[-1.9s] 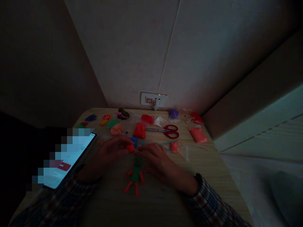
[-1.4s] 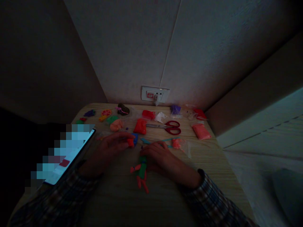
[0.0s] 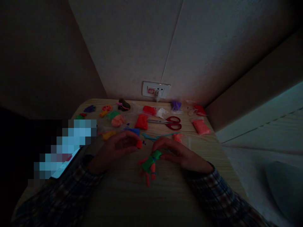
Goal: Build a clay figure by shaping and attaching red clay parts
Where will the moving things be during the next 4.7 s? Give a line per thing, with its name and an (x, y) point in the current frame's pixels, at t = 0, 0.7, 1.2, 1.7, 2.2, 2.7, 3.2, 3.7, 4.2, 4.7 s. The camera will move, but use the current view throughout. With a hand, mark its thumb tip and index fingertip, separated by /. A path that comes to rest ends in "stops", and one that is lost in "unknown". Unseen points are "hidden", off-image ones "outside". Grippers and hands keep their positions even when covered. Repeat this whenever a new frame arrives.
small red clay lump: (139, 144) (150, 166) (150, 165) (150, 165) (149, 160) (144, 148) (143, 151) (140, 147) stops
left hand: (138, 146)/(142, 139) (152, 170)/(151, 167) (151, 166)/(152, 164) (152, 168)/(152, 165) (149, 160)/(148, 159) (144, 149)/(145, 147) (145, 152)/(148, 151) (145, 148)/(140, 148) stops
right hand: (157, 157)/(153, 153) (154, 159)/(148, 157) (155, 160)/(151, 156) (156, 165)/(155, 160) (153, 167)/(149, 156) (148, 164)/(142, 160) (148, 168)/(143, 166) (172, 139)/(166, 139) (174, 128)/(168, 121) (171, 123)/(168, 121)

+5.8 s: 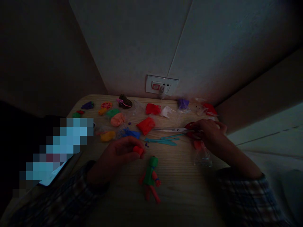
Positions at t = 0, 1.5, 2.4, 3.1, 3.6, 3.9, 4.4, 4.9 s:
small red clay lump: (138, 151) (141, 151) (147, 159) (148, 162) (149, 160) (149, 161) (149, 165) (149, 168)
red-handled scissors: (182, 130) (168, 133) stops
left hand: (148, 156)/(139, 151) (148, 155)/(141, 152) (152, 164)/(150, 157) (157, 170)/(151, 161) (156, 167)/(152, 155) (156, 167)/(154, 157) (154, 169)/(153, 163) (155, 170)/(153, 166)
right hand: (190, 128)/(188, 130) (179, 130)/(174, 129) (148, 158)/(144, 152) (147, 163)/(142, 155) (149, 158)/(144, 153) (151, 157)/(144, 152) (148, 166)/(143, 159) (152, 170)/(145, 162)

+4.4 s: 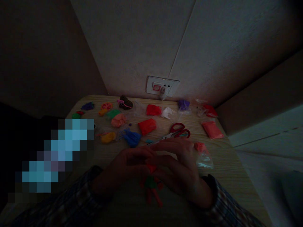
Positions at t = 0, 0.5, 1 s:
small red clay lump: (151, 168) (152, 171) (151, 174)
left hand: (157, 172)/(155, 166) (158, 173)/(155, 168) (158, 179)/(157, 169)
right hand: (151, 169)/(145, 161) (155, 173)/(148, 164) (149, 173)/(147, 167)

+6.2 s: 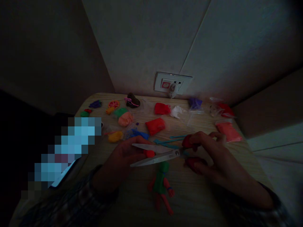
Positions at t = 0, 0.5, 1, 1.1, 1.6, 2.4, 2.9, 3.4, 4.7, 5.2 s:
small red clay lump: hidden (151, 154) (150, 154) (150, 154) (148, 149) (145, 143) (154, 137) (152, 135) (148, 152) (150, 150)
red-handled scissors: (176, 153) (177, 151) (185, 144) (188, 140) (187, 132) (187, 135) (181, 134) (183, 130) (183, 150) (182, 150)
right hand: (189, 155)/(186, 150) (190, 152)/(188, 149) (197, 144)/(195, 142) (197, 142)/(196, 141) (199, 138)/(198, 136) (202, 139)/(198, 134) (193, 137)/(191, 134) (195, 137)/(193, 132) (195, 151)/(192, 144) (193, 151)/(191, 146)

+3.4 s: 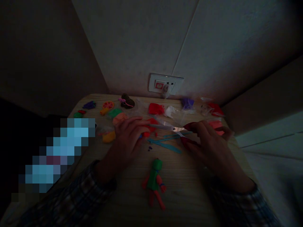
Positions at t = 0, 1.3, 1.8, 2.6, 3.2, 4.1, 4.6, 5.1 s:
small red clay lump: (146, 134) (140, 151) (142, 148) (141, 146) (139, 143) (136, 141) (139, 144) (143, 141)
red-handled scissors: (176, 129) (175, 148) (174, 149) (176, 148) (175, 149) (178, 142) (177, 144) (176, 143)
left hand: (146, 134)/(152, 134) (148, 153)/(140, 154) (150, 152)/(139, 148) (148, 148)/(142, 143) (149, 148)/(142, 143) (148, 150)/(139, 141) (150, 153)/(137, 140) (147, 149)/(142, 136)
right hand: (187, 136)/(185, 131) (187, 149)/(183, 143) (185, 149)/(182, 144) (185, 150)/(182, 145) (185, 150)/(182, 145) (188, 146)/(187, 140) (186, 147)/(184, 141) (186, 148)/(184, 141)

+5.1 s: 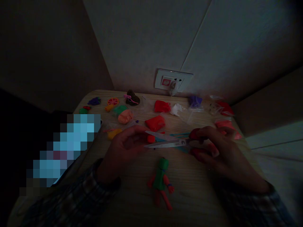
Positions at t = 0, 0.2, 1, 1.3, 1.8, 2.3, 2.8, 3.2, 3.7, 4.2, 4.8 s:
right hand: (194, 147)/(192, 140) (194, 146)/(192, 140) (194, 146)/(192, 141) (196, 145)/(193, 141) (195, 146)/(194, 142) (194, 145)/(193, 142) (195, 146)/(194, 142) (195, 146)/(193, 142) (196, 145)/(194, 142) (196, 142)/(193, 141) (200, 140)/(196, 139)

